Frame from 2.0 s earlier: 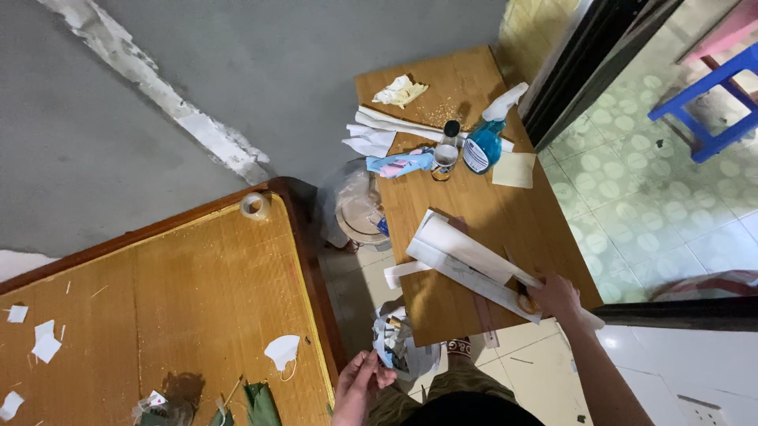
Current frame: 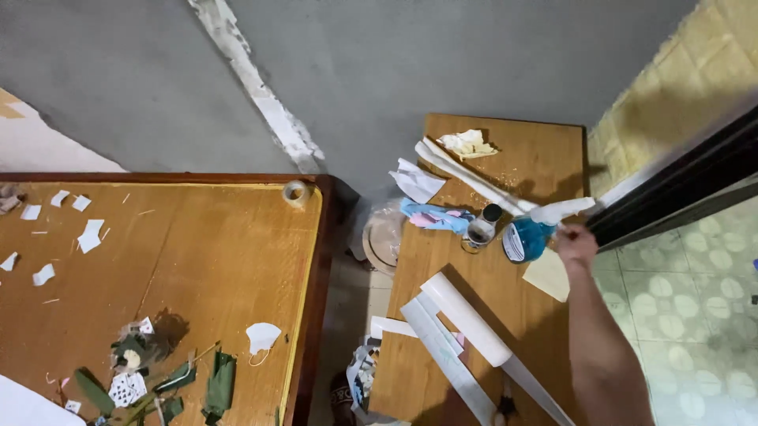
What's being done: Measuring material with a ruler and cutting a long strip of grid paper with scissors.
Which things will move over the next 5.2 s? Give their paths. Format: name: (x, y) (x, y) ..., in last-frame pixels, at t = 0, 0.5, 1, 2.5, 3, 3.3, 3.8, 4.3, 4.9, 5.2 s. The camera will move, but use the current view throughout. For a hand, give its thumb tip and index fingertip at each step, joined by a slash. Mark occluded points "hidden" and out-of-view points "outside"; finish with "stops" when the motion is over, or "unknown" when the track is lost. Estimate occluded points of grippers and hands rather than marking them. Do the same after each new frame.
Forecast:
long pale yellow strip of material: (483, 186) (622, 77) (301, 298) (293, 368) (310, 332) (356, 343) (359, 403) (398, 392) outside outside
right hand: (558, 226)/(563, 226) (712, 137)/(704, 133) outside (394, 410)/(383, 415) (382, 405)/(386, 396) (383, 349)/(384, 357) (399, 350)/(389, 370) (456, 359)/(440, 360) outside outside

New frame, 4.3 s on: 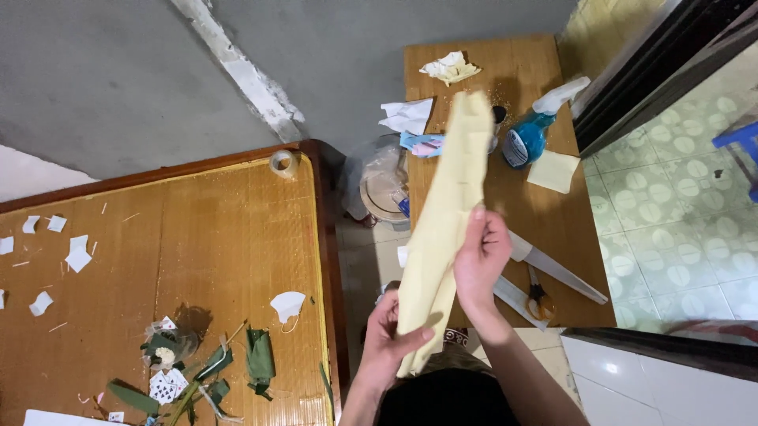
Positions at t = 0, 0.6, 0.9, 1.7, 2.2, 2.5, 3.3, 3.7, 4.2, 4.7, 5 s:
long pale yellow strip of material: (445, 225) (555, 258) (549, 274) (472, 367) (388, 300) (281, 374) (331, 339) (355, 367) (395, 395) (400, 315) (396, 261)
translucent pink ruler: (484, 282) (484, 282) (484, 282) (484, 282) (484, 282) (484, 282) (484, 282) (469, 270) (459, 275) (479, 248) (524, 242)
left hand: (436, 332)/(424, 303) (380, 312)/(350, 293) (401, 312)/(393, 283) (454, 391)/(453, 322) (370, 312)/(378, 301) (250, 349)/(236, 339) (319, 328)/(317, 337) (319, 339)/(346, 330) (407, 392)/(425, 357) (376, 308)/(379, 319) (381, 268)/(378, 249)
right hand: (478, 214)/(464, 225) (562, 276)/(574, 282) (552, 284)/(572, 307) (501, 351)/(508, 359) (425, 333)/(428, 329) (403, 338)/(397, 320) (478, 328)/(494, 334) (463, 321)/(475, 336) (467, 324)/(479, 329) (485, 306)/(494, 322) (480, 296)/(468, 289)

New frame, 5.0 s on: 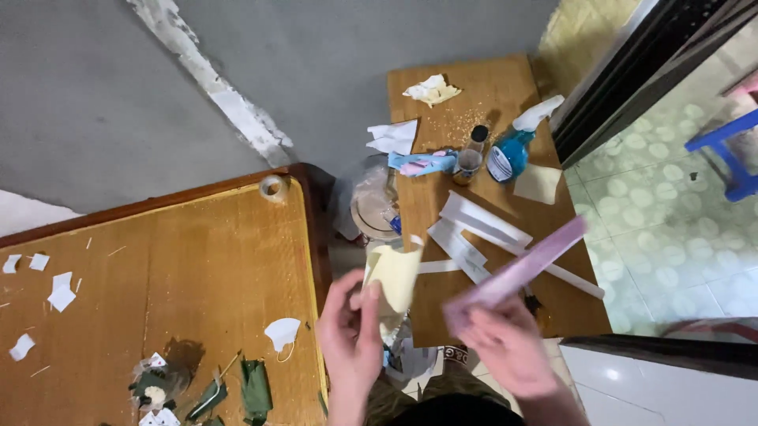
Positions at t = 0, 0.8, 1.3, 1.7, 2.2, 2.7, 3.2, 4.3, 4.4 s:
long pale yellow strip of material: (391, 284) (407, 323) (413, 313) (418, 321) (425, 324) (426, 326) (425, 319) (423, 342) (423, 342)
translucent pink ruler: (516, 272) (537, 349) (538, 317) (553, 329) (547, 311) (534, 304) (524, 290) (532, 299) (530, 300)
left hand: (376, 292)/(372, 273) (387, 304)/(395, 303) (376, 290)/(375, 321) (404, 301)/(403, 283) (413, 310)/(407, 287) (401, 301)/(409, 292) (403, 299)/(406, 280) (397, 310)/(399, 291) (398, 309)/(399, 290)
right hand: (476, 315)/(465, 308) (434, 348)/(427, 280) (449, 310)/(452, 278) (457, 305)/(466, 285) (464, 289)/(468, 271) (472, 285)/(475, 262) (473, 279)/(474, 262) (467, 298)/(467, 272) (467, 297)/(466, 270)

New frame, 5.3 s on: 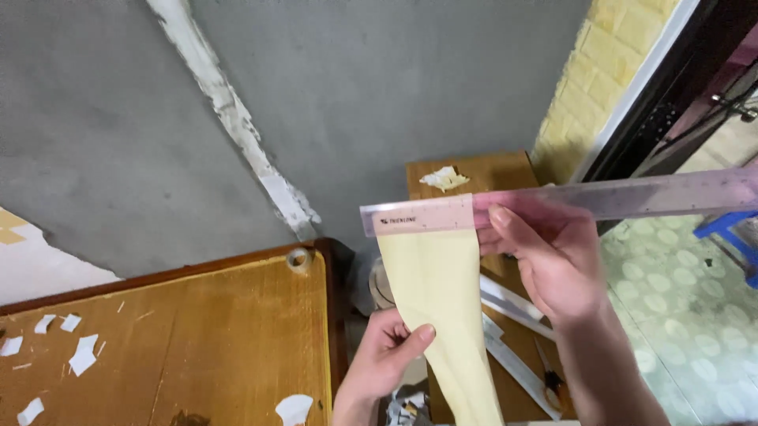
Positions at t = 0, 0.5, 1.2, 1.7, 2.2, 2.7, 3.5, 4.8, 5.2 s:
long pale yellow strip of material: (444, 302) (443, 313) (411, 305) (424, 297) (439, 291) (441, 296) (447, 308) (434, 304) (437, 310)
translucent pink ruler: (566, 202) (563, 224) (512, 228) (528, 226) (555, 216) (558, 218) (563, 223) (548, 192) (564, 207)
left hand: (434, 331)/(438, 343) (421, 352)/(429, 318) (379, 257)/(375, 301) (390, 251)/(411, 247) (410, 247)/(421, 235) (416, 251)/(424, 238) (414, 258)/(419, 257) (409, 236)/(409, 213) (428, 244)/(425, 219)
right hand: (494, 215)/(476, 198) (520, 244)/(505, 223) (499, 243)/(483, 216) (498, 246)/(473, 204) (503, 236)/(488, 211) (504, 237)/(491, 208) (507, 245)/(499, 213) (452, 294)/(448, 272) (465, 259)/(457, 236)

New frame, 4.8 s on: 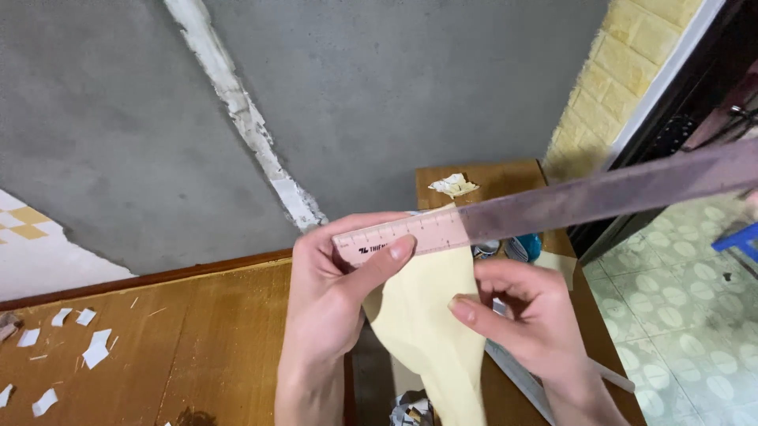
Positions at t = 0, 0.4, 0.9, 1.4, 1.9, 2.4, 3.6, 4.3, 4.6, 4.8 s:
long pale yellow strip of material: (436, 314) (438, 320) (436, 314) (421, 309) (426, 314) (431, 320) (438, 307) (443, 310) (447, 316) (450, 323)
translucent pink ruler: (551, 207) (568, 222) (564, 219) (536, 206) (541, 208) (549, 215) (562, 200) (565, 207) (570, 211) (574, 217)
left hand: (412, 246)/(412, 223) (430, 255)/(428, 229) (431, 251)/(430, 227) (410, 243)/(409, 221) (412, 247)/(410, 223) (414, 254)/(410, 228) (420, 244)/(417, 220) (426, 250)/(426, 226) (429, 254)/(429, 231) (431, 260)/(432, 237)
right hand: (455, 304)/(451, 282) (468, 270)/(461, 246) (474, 267)/(482, 220) (459, 312)/(470, 271) (458, 306)/(504, 304) (460, 308)/(489, 312) (468, 294)/(494, 299) (496, 247)/(494, 299) (497, 250)/(514, 318) (502, 257)/(512, 324)

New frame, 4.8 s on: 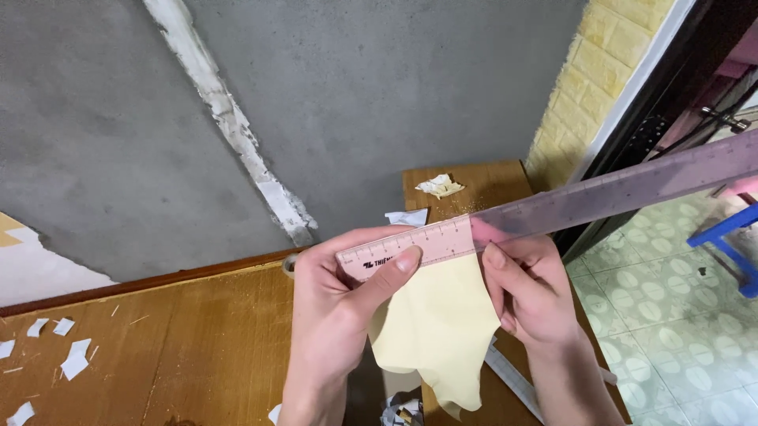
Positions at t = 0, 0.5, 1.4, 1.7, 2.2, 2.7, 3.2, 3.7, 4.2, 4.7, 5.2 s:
long pale yellow strip of material: (436, 317) (440, 333) (441, 337) (439, 335) (436, 327) (439, 330) (419, 337) (375, 301) (366, 296) (380, 299) (393, 321)
translucent pink ruler: (552, 211) (554, 230) (554, 243) (551, 241) (545, 235) (543, 246) (533, 221) (493, 136) (473, 148) (502, 177) (505, 246)
left hand: (416, 255)/(416, 234) (423, 271)/(423, 249) (427, 279)/(422, 257) (425, 275)/(421, 254) (422, 272)/(417, 250) (422, 280)/(420, 257) (409, 268)/(405, 247) (332, 210)/(324, 192) (327, 211)/(322, 198) (352, 225)/(350, 215) (394, 271)/(393, 261)
right hand: (485, 252)/(496, 317) (495, 267)/(480, 236) (494, 267)/(501, 328) (491, 264)/(497, 328) (487, 260)/(491, 317) (492, 269)/(496, 324) (473, 262)/(452, 254) (412, 364)/(419, 363) (428, 396)/(436, 395) (448, 400)/(440, 360) (510, 385)/(524, 393)

